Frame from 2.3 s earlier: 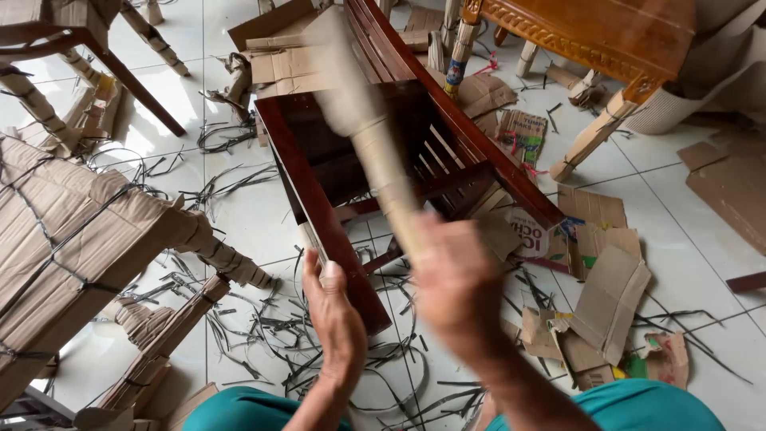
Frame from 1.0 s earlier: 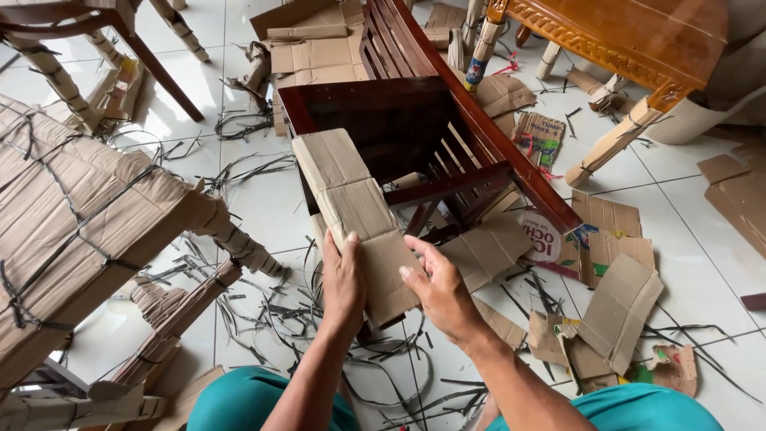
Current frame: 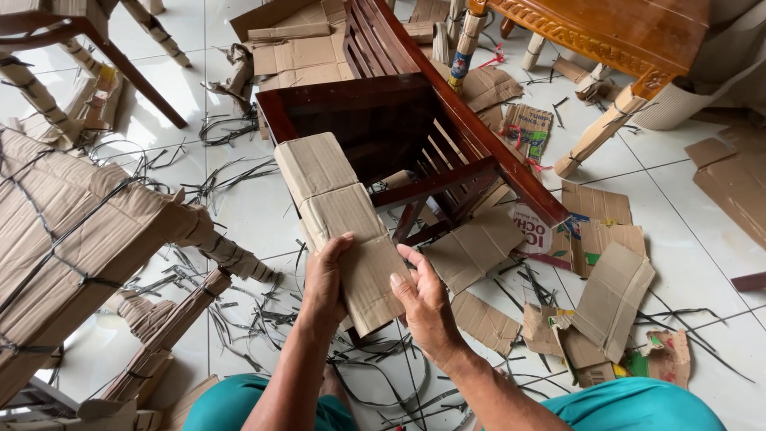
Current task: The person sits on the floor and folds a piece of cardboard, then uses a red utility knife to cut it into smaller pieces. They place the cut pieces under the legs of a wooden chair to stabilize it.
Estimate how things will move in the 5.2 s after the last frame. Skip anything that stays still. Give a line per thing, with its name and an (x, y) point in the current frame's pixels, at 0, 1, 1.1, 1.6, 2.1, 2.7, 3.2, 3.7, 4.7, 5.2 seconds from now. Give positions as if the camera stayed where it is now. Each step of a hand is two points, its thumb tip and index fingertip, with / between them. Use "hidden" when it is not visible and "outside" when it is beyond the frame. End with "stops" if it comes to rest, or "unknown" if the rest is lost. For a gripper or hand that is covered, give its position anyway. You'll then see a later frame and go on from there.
folded brown cardboard strip: (343, 230) (454, 211) (453, 209) (424, 202) (418, 213) (413, 201) (434, 192) (470, 240) (512, 251) (493, 270)
left hand: (352, 236)/(351, 238) (416, 256)/(396, 221) (422, 249)/(402, 203) (411, 182)/(380, 203) (392, 192)/(397, 188) (396, 207)/(394, 197) (426, 215)/(416, 188) (495, 251)/(476, 251) (430, 273)/(436, 289) (419, 288)/(419, 300)
right hand: (395, 277)/(396, 247) (438, 283)/(431, 272) (403, 296)/(423, 300) (382, 270)/(382, 258) (376, 266)/(372, 268) (427, 245)/(427, 243) (468, 211)/(456, 207) (508, 206)/(465, 204) (539, 249)/(526, 249) (521, 278)/(518, 284)

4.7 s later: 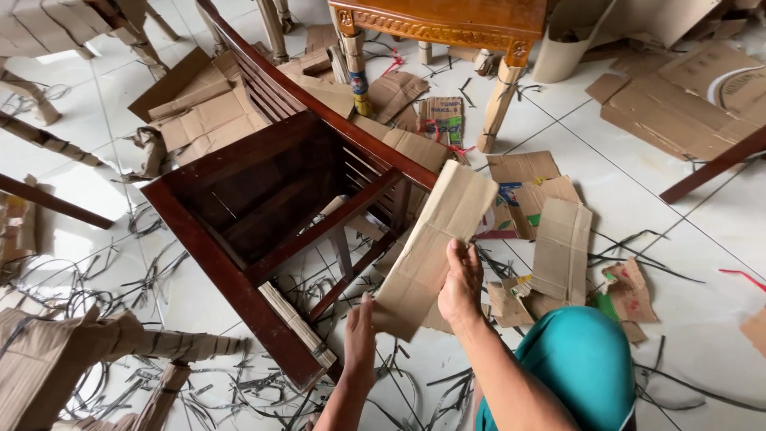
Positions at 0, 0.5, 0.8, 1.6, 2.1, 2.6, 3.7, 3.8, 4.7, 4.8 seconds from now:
folded brown cardboard strip: (433, 249) (425, 272) (430, 272) (334, 209) (371, 228) (382, 252) (358, 274) (362, 282) (352, 331) (354, 329)
left hand: (364, 297)/(380, 308) (361, 314)/(367, 325) (364, 315)/(368, 309) (280, 238)/(255, 221) (369, 258)/(351, 235) (374, 235)/(380, 216) (270, 239)/(349, 214) (276, 237)/(346, 212) (300, 276)/(338, 273) (305, 267)/(347, 267)
right hand: (455, 240)/(449, 242) (452, 270)/(453, 276) (485, 224)/(478, 219) (392, 183)/(394, 189) (416, 164)/(420, 180) (379, 229)/(375, 225) (380, 273)/(378, 298) (372, 279)/(382, 298) (358, 353)/(356, 306) (352, 365)/(350, 301)

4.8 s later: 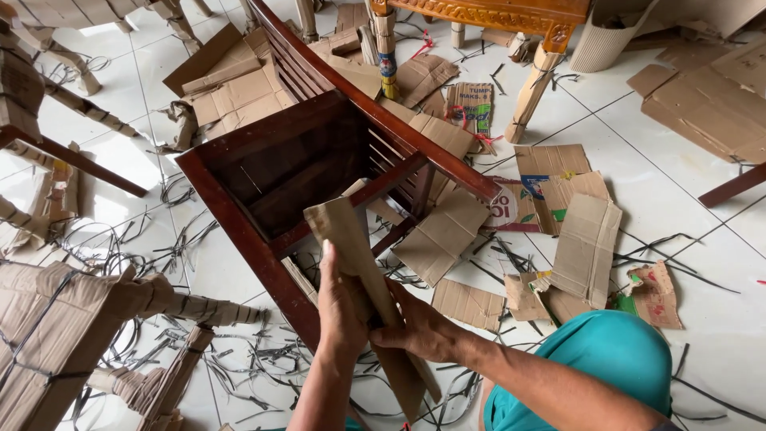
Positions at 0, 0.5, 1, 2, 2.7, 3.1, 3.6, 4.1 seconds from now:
folded brown cardboard strip: (371, 305) (396, 295) (402, 291) (404, 294) (401, 299) (393, 307) (397, 326) (404, 336)
left hand: (328, 242)/(368, 245) (379, 245)/(364, 234) (367, 229)/(365, 236) (401, 229)/(352, 234) (395, 235)/(389, 243) (386, 246)/(386, 247) (423, 287)/(420, 285) (419, 285)/(420, 297)
right hand: (368, 338)/(368, 279) (395, 271)/(400, 285) (401, 280)/(401, 310) (398, 269)/(377, 276) (400, 290)/(401, 303) (391, 295)/(383, 290) (409, 258)/(414, 265) (411, 264)/(424, 278)

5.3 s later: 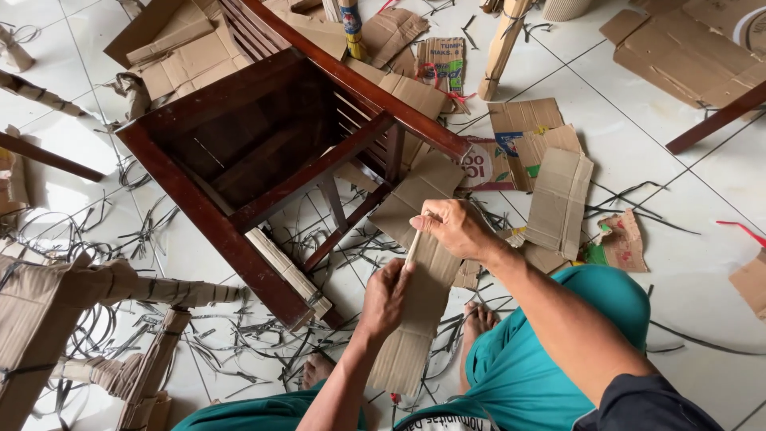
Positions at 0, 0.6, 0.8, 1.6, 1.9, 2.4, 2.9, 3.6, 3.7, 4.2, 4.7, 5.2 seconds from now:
folded brown cardboard strip: (419, 305) (435, 283) (449, 274) (456, 318) (442, 310) (440, 300) (438, 301) (439, 301) (437, 302) (437, 318) (441, 310) (446, 308)
left hand: (408, 266)/(413, 276) (383, 297)/(384, 292) (390, 273)/(386, 263) (429, 262)/(428, 244) (425, 255)/(420, 258) (434, 258)/(436, 265) (429, 262)/(435, 273) (437, 282)/(421, 217) (431, 294)/(420, 217) (424, 245)/(437, 253) (434, 254)/(441, 274) (451, 273)/(445, 260)
right hand: (415, 219)/(431, 230) (470, 240)/(473, 239) (512, 245)/(511, 252) (447, 285)/(433, 251) (450, 282)/(454, 290) (442, 284)/(449, 246) (444, 287)/(458, 241) (442, 306)/(447, 248) (437, 303)/(445, 249) (433, 291)/(440, 248) (436, 272)/(432, 273) (440, 272)/(439, 284)

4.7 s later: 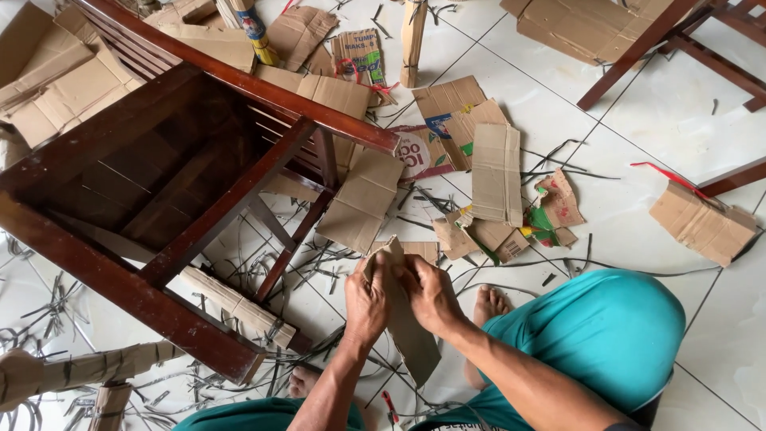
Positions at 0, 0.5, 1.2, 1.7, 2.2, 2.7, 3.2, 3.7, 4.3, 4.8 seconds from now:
folded brown cardboard strip: (403, 311) (408, 308) (392, 286) (382, 232) (351, 223) (320, 225) (327, 240) (374, 259) (392, 251) (395, 242)
red utility knife: (390, 406) (390, 406) (390, 406) (390, 406) (390, 406) (390, 406) (441, 351) (508, 278) (519, 338) (517, 335)
left hand: (384, 257)/(396, 275) (405, 271)/(396, 259) (361, 257)/(362, 264) (347, 213)/(344, 203) (367, 236)/(371, 247) (337, 246)/(341, 248) (331, 257)/(337, 258) (362, 251)/(366, 259) (386, 250)/(386, 254) (389, 241)/(390, 248)
right hand: (391, 274)/(387, 275) (394, 273)/(396, 286) (424, 274)/(430, 284) (446, 265)/(448, 277) (433, 271)/(438, 291) (418, 371)/(399, 355) (396, 406)/(403, 402) (507, 319)/(498, 292) (537, 357)/(535, 331) (533, 351)/(536, 324)

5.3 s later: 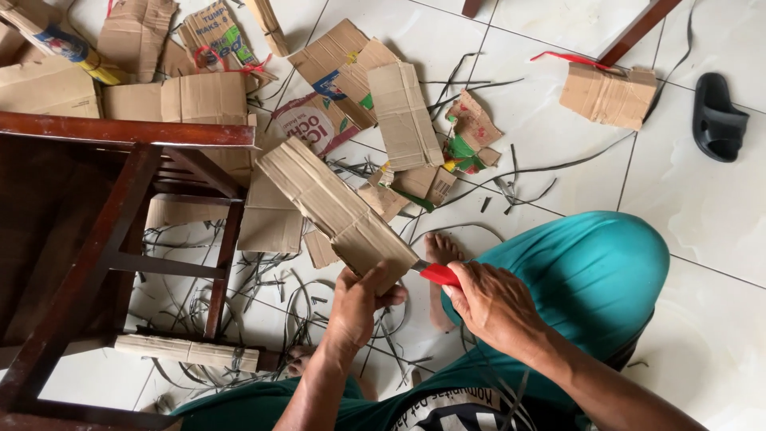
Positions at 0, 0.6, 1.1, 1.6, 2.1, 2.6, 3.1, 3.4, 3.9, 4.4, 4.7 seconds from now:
folded brown cardboard strip: (336, 213) (330, 211) (342, 222) (359, 220) (367, 229) (377, 234) (369, 242) (359, 223) (366, 227) (364, 245) (356, 247)
red utility knife: (445, 275) (462, 274) (452, 275) (441, 272) (444, 267) (449, 259) (453, 248) (443, 262) (428, 295) (433, 303) (448, 296)
left hand: (385, 263)/(398, 268) (367, 263)/(369, 296) (372, 276)/(372, 305) (379, 280)/(375, 312) (379, 289)/(375, 321) (381, 297)/(377, 322) (375, 305)/(363, 346) (388, 317)/(387, 291) (357, 267)/(355, 251) (343, 244)/(349, 273) (330, 244)/(336, 275)
right hand: (449, 288)/(451, 269) (472, 286)/(468, 263) (457, 284)/(454, 260) (445, 281)/(443, 262) (447, 274)/(443, 256) (455, 269)/(449, 245) (461, 258)/(457, 234) (445, 277)/(445, 253) (418, 300)/(423, 300) (411, 290)/(403, 294) (430, 289)/(428, 299)

